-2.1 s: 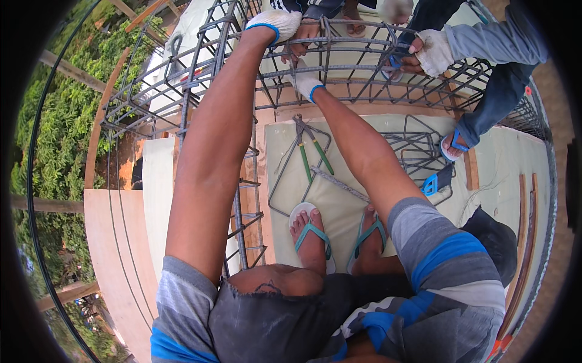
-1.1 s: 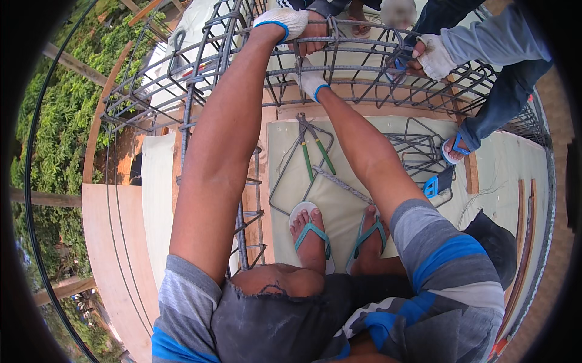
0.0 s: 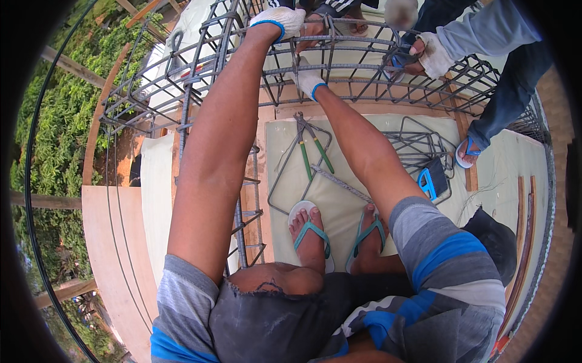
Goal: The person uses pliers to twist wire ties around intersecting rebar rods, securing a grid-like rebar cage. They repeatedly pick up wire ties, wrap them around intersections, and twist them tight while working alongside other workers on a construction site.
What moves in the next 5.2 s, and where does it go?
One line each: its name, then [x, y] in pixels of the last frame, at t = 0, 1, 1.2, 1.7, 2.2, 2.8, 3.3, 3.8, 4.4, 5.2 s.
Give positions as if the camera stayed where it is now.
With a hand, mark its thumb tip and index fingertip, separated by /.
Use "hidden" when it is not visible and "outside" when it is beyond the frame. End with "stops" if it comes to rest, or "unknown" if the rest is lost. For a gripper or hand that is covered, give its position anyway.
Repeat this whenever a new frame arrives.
left hand: [301, 15]/[291, 18] [300, 16]/[290, 19] [300, 14]/[289, 18] [305, 13]/[292, 24] [304, 13]/[294, 29] [305, 12]/[290, 17] [313, 9]/[298, 14] [303, 11]/[291, 16] [302, 14]/[292, 19] [298, 16]/[289, 13]
right hand: [286, 72]/[293, 65] [284, 74]/[294, 65] [284, 73]/[293, 64] [284, 73]/[294, 65] [284, 72]/[295, 65] [284, 68]/[291, 63] [294, 62]/[290, 63] [287, 68]/[294, 65] [286, 72]/[294, 65] [283, 72]/[294, 66]

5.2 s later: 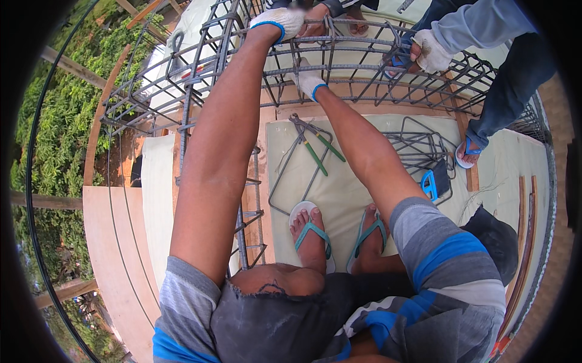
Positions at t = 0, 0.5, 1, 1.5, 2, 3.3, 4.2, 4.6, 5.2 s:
left hand: [301, 16]/[292, 13] [306, 13]/[301, 8] [308, 15]/[295, 20] [308, 17]/[301, 26] [308, 12]/[297, 18] [308, 15]/[295, 21] [306, 14]/[299, 15] [306, 22]/[299, 19] [308, 30]/[297, 26]

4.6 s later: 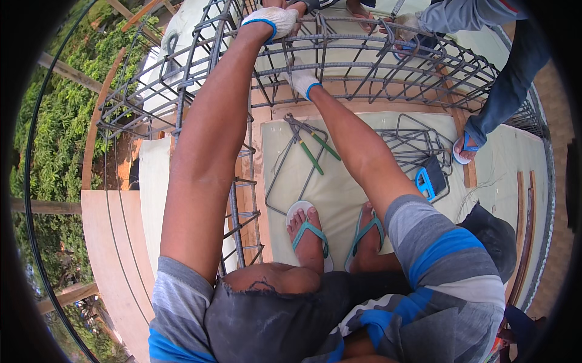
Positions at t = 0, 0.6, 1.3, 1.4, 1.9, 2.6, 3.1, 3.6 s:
left hand: [294, 20]/[287, 18] [296, 28]/[285, 25] [295, 14]/[280, 22] [293, 12]/[278, 21] stops
right hand: [277, 72]/[287, 63] [278, 69]/[287, 64] [284, 65]/[288, 64] [282, 64]/[287, 61] [279, 55]/[283, 66] stops

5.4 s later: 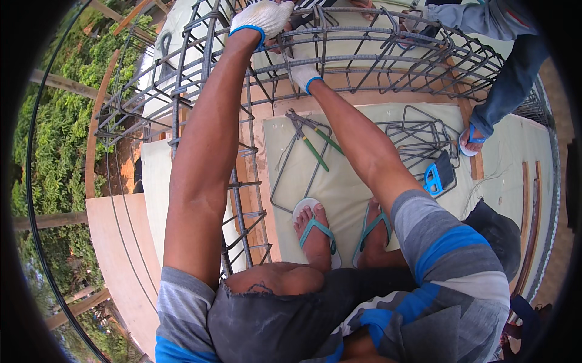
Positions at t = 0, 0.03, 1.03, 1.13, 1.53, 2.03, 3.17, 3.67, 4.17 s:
left hand: [291, 3]/[280, 21] [290, 3]/[279, 20] outside/[278, 5] outside/[278, 10] outside/[280, 14] outside/[278, 13] outside/[281, 8] outside/[274, 11] outside/[279, 1]
right hand: [278, 55]/[284, 53] [277, 55]/[284, 53] [283, 52]/[286, 54] [282, 52]/[286, 54] [284, 52]/[287, 55] [278, 54]/[286, 54] [282, 57]/[288, 55] [279, 59]/[284, 56] [299, 80]/[304, 78]

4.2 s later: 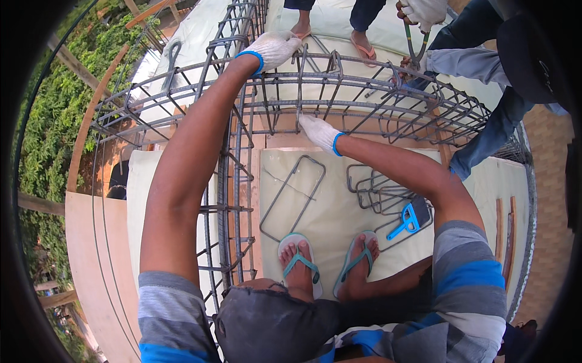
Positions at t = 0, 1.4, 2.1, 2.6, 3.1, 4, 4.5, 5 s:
rectangular steel rebar stirrup: [300, 86] hidden [299, 89] [305, 90] [299, 90] [272, 97] stops
left hand: [302, 42]/[294, 41] [315, 48]/[278, 63] [316, 54]/[299, 56] [313, 53]/[300, 55] [311, 52]/[293, 57] [279, 17]/[281, 27] [261, 55]/[253, 48] [260, 53]/[257, 52]
right hand: [298, 120]/[300, 118] [326, 130]/[320, 117] [282, 118]/[300, 100] [289, 125]/[298, 114] [286, 126]/[294, 108] [303, 169]/[300, 160] [307, 168]/[303, 162] [311, 164]/[307, 161]

